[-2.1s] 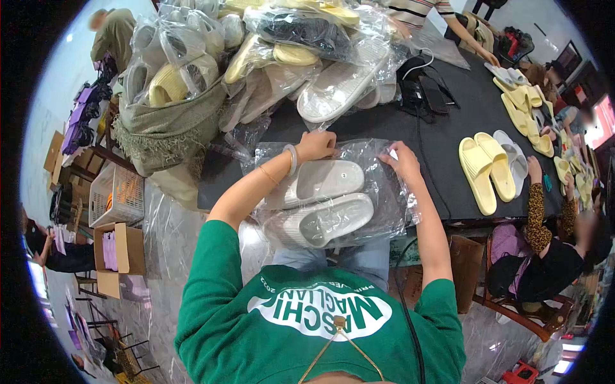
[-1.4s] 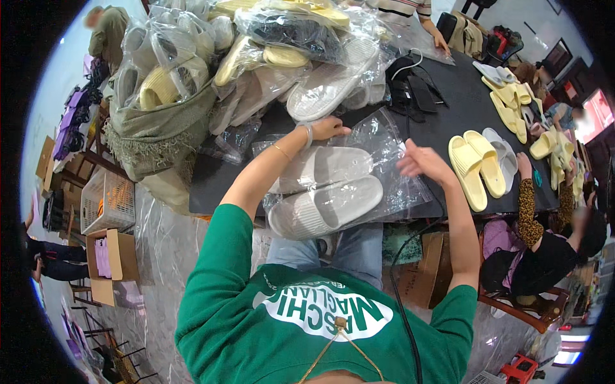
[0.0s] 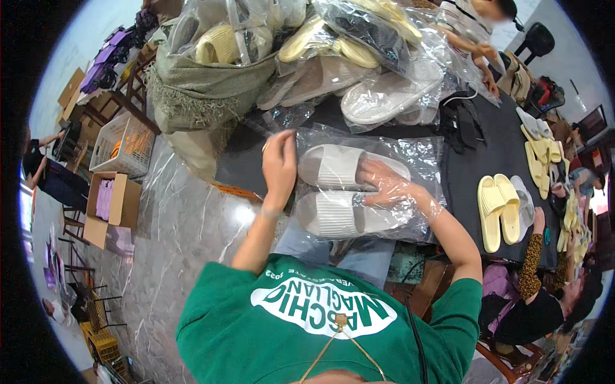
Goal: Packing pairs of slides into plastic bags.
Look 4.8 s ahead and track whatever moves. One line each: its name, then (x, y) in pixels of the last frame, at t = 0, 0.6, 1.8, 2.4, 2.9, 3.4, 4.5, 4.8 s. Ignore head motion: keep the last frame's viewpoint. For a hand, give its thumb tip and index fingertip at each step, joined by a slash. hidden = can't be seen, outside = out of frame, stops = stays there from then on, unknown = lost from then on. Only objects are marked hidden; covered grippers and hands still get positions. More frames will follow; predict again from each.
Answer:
pair of light gray slides: (353, 190) (370, 191) (477, 195) (400, 197) stops
clear plastic bag: (370, 185) (378, 186) (371, 196) (355, 191) (361, 189) (350, 196) (362, 197) (360, 194)
left hand: (291, 141)/(291, 130) (302, 173)/(293, 151) (333, 199)/(322, 171) (333, 195)/(322, 166) (331, 151)/(323, 129) (294, 223)/(283, 210) (346, 191)/(342, 165) (349, 187)/(346, 165)
right hand: (365, 205)/(358, 174) (368, 195)/(369, 173) (485, 204)/(488, 191) (400, 193)/(412, 180) (396, 191)/(408, 179) (398, 193)/(409, 182) (394, 189)/(407, 177) (402, 187)/(411, 177)

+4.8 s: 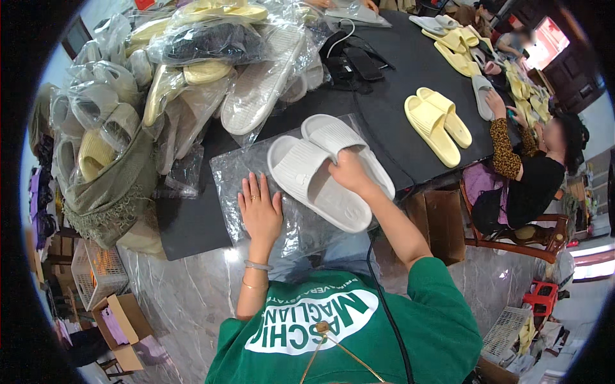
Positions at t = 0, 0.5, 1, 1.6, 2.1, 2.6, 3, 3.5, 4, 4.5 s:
pair of light gray slides: (332, 171) (412, 153) (434, 124) (428, 126) stops
pair of yellow slides: (184, 82) (184, 82) (184, 82) (184, 82) (183, 74) (135, 60) (211, 127) (282, 174) (282, 184) (286, 196)
clear plastic bag: (187, 84) (187, 84) (187, 84) (187, 84) (185, 76) (140, 69) (251, 147) (298, 168) (293, 182) (301, 192)
left hand: (278, 195)/(263, 176) (277, 194)/(262, 176) (285, 191)/(269, 172) (276, 189)/(252, 170) (147, 101)/(144, 84) unknown
right hand: (326, 162)/(330, 147) (418, 140)/(413, 135) (438, 119)/(442, 120) (319, 151)/(315, 147) (313, 152)/(311, 149) (312, 154)/(310, 150) (317, 152)/(314, 146) (333, 135)/(325, 129) (351, 120)/(340, 117) (360, 144)/(361, 126)

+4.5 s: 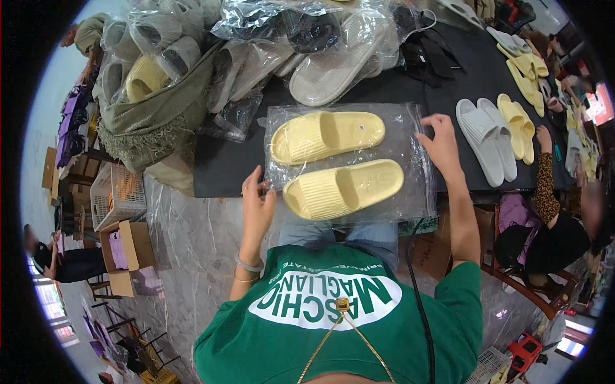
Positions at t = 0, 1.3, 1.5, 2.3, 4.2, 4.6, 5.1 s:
pair of yellow slides: (334, 163) (336, 162) (343, 152) (363, 150) (382, 150) stops
clear plastic bag: (350, 163) (349, 159) (347, 160) (353, 158) (339, 160) (336, 162) (333, 164)
left hand: (270, 192)/(258, 168) (274, 187)/(271, 190) (270, 187)/(267, 189) (308, 148)/(293, 124) (264, 101)/(260, 107) (273, 103)/(264, 102) (272, 199)/(257, 190)
right hand: (420, 135)/(425, 118) (342, 166)/(326, 142) (348, 155)/(333, 139) (373, 150)/(363, 138) (380, 144)/(390, 144) (385, 146)/(391, 141) (383, 141)/(393, 136)

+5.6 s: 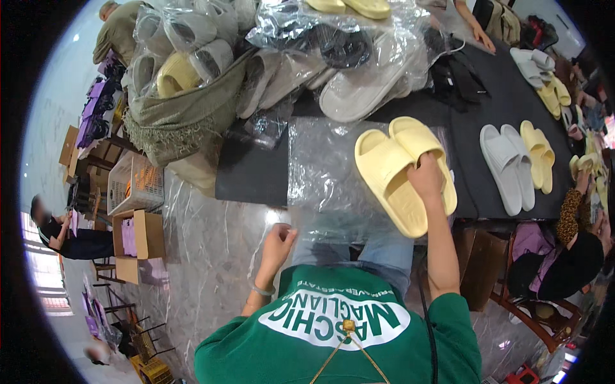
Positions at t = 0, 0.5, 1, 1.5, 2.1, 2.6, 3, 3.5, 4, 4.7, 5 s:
pair of yellow slides: (406, 174) (404, 168) (406, 169) (409, 171) (408, 172) (408, 171) (408, 171) (407, 171) (407, 171) (413, 164) (472, 184)
clear plastic bag: (360, 180) (371, 171) (376, 176) stops
left hand: (297, 230)/(292, 230) (335, 168)/(327, 143) (339, 168)/(329, 144) unknown
right hand: (408, 164)/(418, 155) (397, 161)/(408, 159) (399, 164)/(409, 157) (404, 164)/(412, 157) (404, 165)/(412, 156) (404, 165)/(412, 156) (404, 164)/(412, 154) (402, 165)/(411, 155) (402, 164)/(410, 156) (416, 162)/(423, 159) (481, 178)/(482, 166)

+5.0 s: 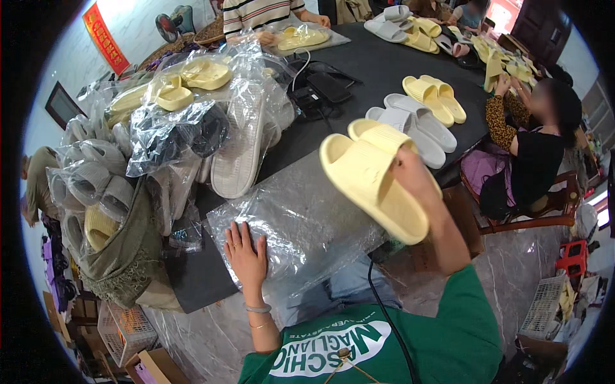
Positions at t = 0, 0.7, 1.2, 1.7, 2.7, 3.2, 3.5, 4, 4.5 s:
pair of yellow slides: (381, 176) (424, 115) (410, 122) stops
pair of light gray slides: (239, 146) (239, 146) (239, 146) (239, 146) (241, 125) (186, 143) (254, 176) (289, 238) (286, 234)
clear plastic bag: (247, 132) (247, 132) (247, 132) (247, 132) (245, 115) (197, 137) (267, 175) (294, 229) (297, 225)
left hand: (263, 238)/(244, 223) (272, 233)/(253, 217) (266, 237)/(245, 224) (266, 235)/(247, 221) (231, 170)/(215, 149) (135, 128)/(126, 115) (154, 195)/(163, 180) (231, 218)/(233, 218) (229, 215)/(234, 217)
right hand: (385, 165)/(381, 154) (430, 108)/(429, 105) (386, 123)/(385, 105) (320, 161)/(314, 159) (318, 163)/(313, 161) (318, 164)/(314, 161) (319, 163)/(314, 160) (318, 160)/(312, 156) (339, 144)/(332, 137)

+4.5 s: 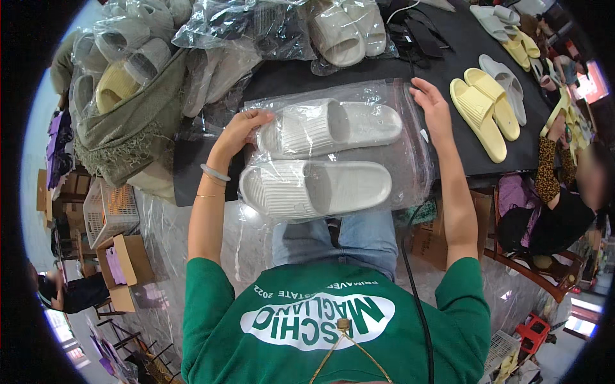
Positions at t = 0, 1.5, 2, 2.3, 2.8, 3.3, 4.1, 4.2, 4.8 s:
pair of light gray slides: (322, 158) (327, 158) (332, 155) (339, 154) (487, 130) (364, 140) (381, 137) (381, 138) (378, 140)
clear plastic bag: (336, 154) (330, 154) (335, 147) (341, 146) (338, 153) (309, 187) (318, 162) (318, 162) (319, 168)
left hand: (268, 115)/(271, 119) (245, 116)/(255, 113) (256, 132)/(242, 111) (264, 141)/(256, 121) (284, 146)/(267, 121) (284, 150)/(272, 122) (244, 181)/(232, 171) (252, 207)/(238, 202) (266, 212)/(265, 201)
right hand: (418, 92)/(412, 83) (332, 167)/(326, 137) (333, 167)/(326, 133) (337, 165)/(337, 139) (482, 131)/(494, 114) (379, 146)/(386, 135) (377, 130)/(393, 113) stops

